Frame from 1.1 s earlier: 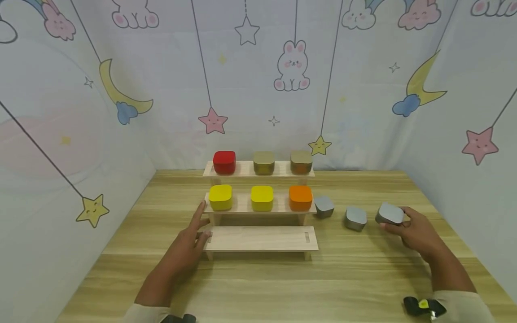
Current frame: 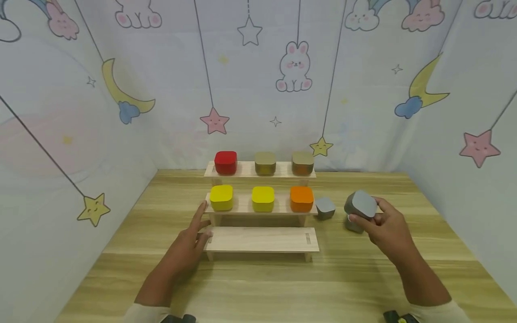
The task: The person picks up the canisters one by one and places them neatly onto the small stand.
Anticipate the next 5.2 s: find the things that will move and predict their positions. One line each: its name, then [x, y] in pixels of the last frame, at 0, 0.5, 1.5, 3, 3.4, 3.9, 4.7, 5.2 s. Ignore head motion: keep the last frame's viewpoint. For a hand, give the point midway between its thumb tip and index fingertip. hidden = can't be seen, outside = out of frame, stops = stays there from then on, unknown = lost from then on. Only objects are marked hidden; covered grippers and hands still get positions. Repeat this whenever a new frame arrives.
silver square canister: [361, 205] [332, 209] [268, 229] [222, 232] stops
right hand: [349, 206] [320, 210] [259, 234] [215, 237] [215, 237] [215, 236] [213, 233] [228, 242]

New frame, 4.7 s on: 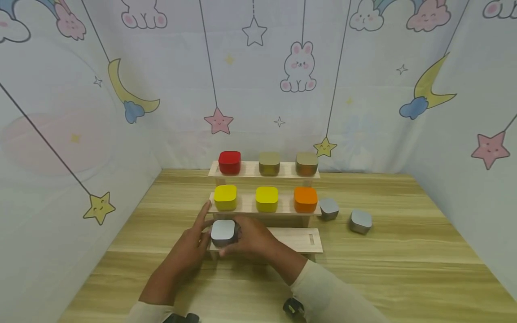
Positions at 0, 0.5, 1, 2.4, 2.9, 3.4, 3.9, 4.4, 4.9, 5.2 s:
right hand: [216, 233] [231, 241] [261, 244] [332, 221] [349, 212] [360, 214] [358, 219] stops

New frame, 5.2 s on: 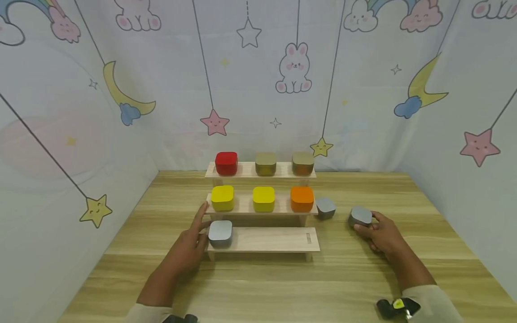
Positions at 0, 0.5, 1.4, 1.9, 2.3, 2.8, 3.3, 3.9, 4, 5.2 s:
silver square canister: [360, 218] [360, 209] [336, 208] [321, 213] [302, 219] [282, 224] [270, 229] [262, 234] stops
right hand: [353, 217] [351, 208] [329, 210] [311, 216] [293, 222] [275, 229] [263, 230] [258, 238] [258, 239] [263, 239]

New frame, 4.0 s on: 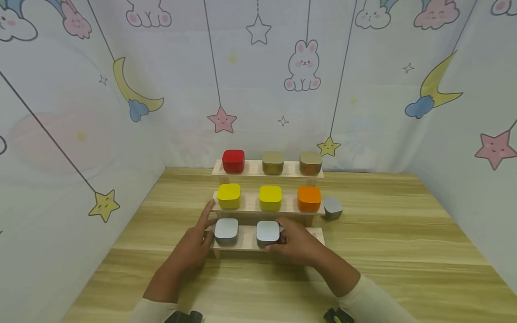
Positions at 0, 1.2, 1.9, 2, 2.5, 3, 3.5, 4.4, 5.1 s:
right hand: [264, 238] [269, 238] [301, 239] [307, 235] [322, 222] [330, 206] [330, 207] [331, 207] [326, 206]

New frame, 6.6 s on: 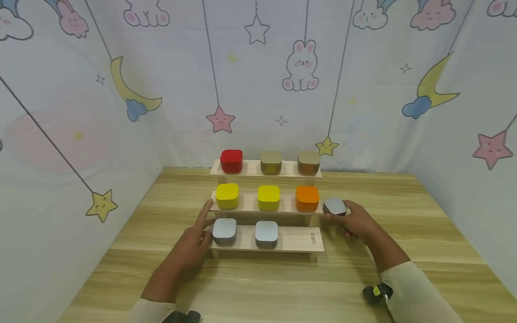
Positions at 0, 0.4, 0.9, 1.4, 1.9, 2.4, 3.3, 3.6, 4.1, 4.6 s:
silver square canister: [335, 209] [335, 215] [337, 225] [333, 233] [320, 235] [311, 235] stops
right hand: [324, 209] [325, 215] [326, 224] [323, 233] [311, 235] [302, 235] stops

